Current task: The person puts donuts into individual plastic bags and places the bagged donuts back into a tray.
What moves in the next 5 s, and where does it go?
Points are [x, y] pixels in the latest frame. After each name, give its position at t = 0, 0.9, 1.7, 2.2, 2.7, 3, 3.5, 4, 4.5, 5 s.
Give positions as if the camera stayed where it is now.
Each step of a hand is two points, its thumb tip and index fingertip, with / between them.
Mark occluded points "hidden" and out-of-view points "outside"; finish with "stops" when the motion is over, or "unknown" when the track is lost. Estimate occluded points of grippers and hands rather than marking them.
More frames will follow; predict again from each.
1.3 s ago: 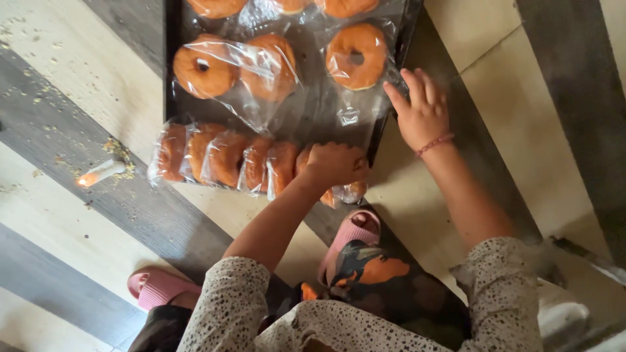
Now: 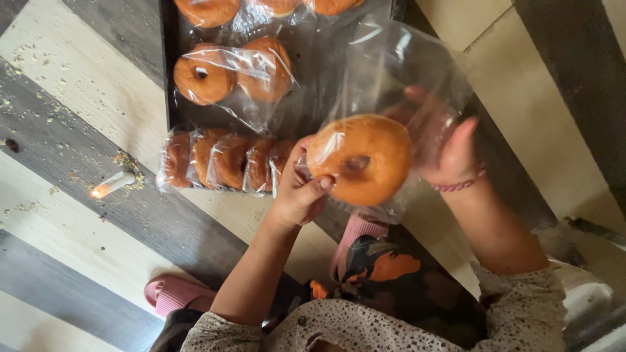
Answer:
donut in clear plastic bag: [359, 160] [355, 46] [355, 55] stops
donut in clear plastic bag: [266, 68] [266, 68] [273, 106] [303, 148] [325, 238] [323, 198] [288, 235] [214, 255] [149, 249] [136, 264]
left hand: [331, 182]/[326, 140] [259, 110]/[257, 110] [249, 99]/[247, 100] [310, 179]/[314, 172] [303, 278]/[289, 266] [295, 302]/[292, 288] [275, 304]/[283, 294] [216, 305]/[211, 247] [136, 310]/[151, 291] [113, 323]/[121, 311]
right hand: [479, 115]/[419, 90] [371, 41]/outside [306, 154]/[299, 119] [325, 188]/[328, 180] [342, 261]/[343, 257] [323, 268]/[343, 251] [314, 295]/[332, 280] [244, 299]/[263, 288] [157, 235]/[148, 215] [149, 274]/[140, 235]

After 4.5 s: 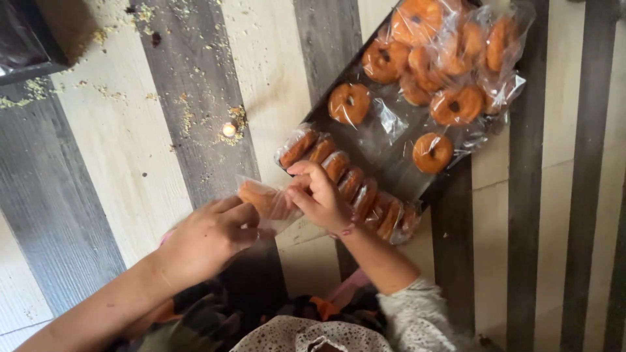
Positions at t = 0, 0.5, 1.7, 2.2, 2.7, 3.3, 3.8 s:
donut in clear plastic bag: [263, 199] [265, 206] [264, 227] [241, 219] [254, 216] [237, 191] [237, 183]
left hand: [242, 246]/[264, 236] [240, 245]/[263, 238] [244, 251]/[266, 239] [235, 227]/[240, 191] [244, 218]/[251, 217] [237, 170]/[240, 175] [232, 151]/[238, 159]
right hand: [291, 192]/[290, 173] [287, 219]/[274, 184] [262, 220]/[266, 204] [250, 238]/[253, 234] [250, 221]/[255, 216] [268, 145]/[268, 131] [246, 147]/[243, 156]

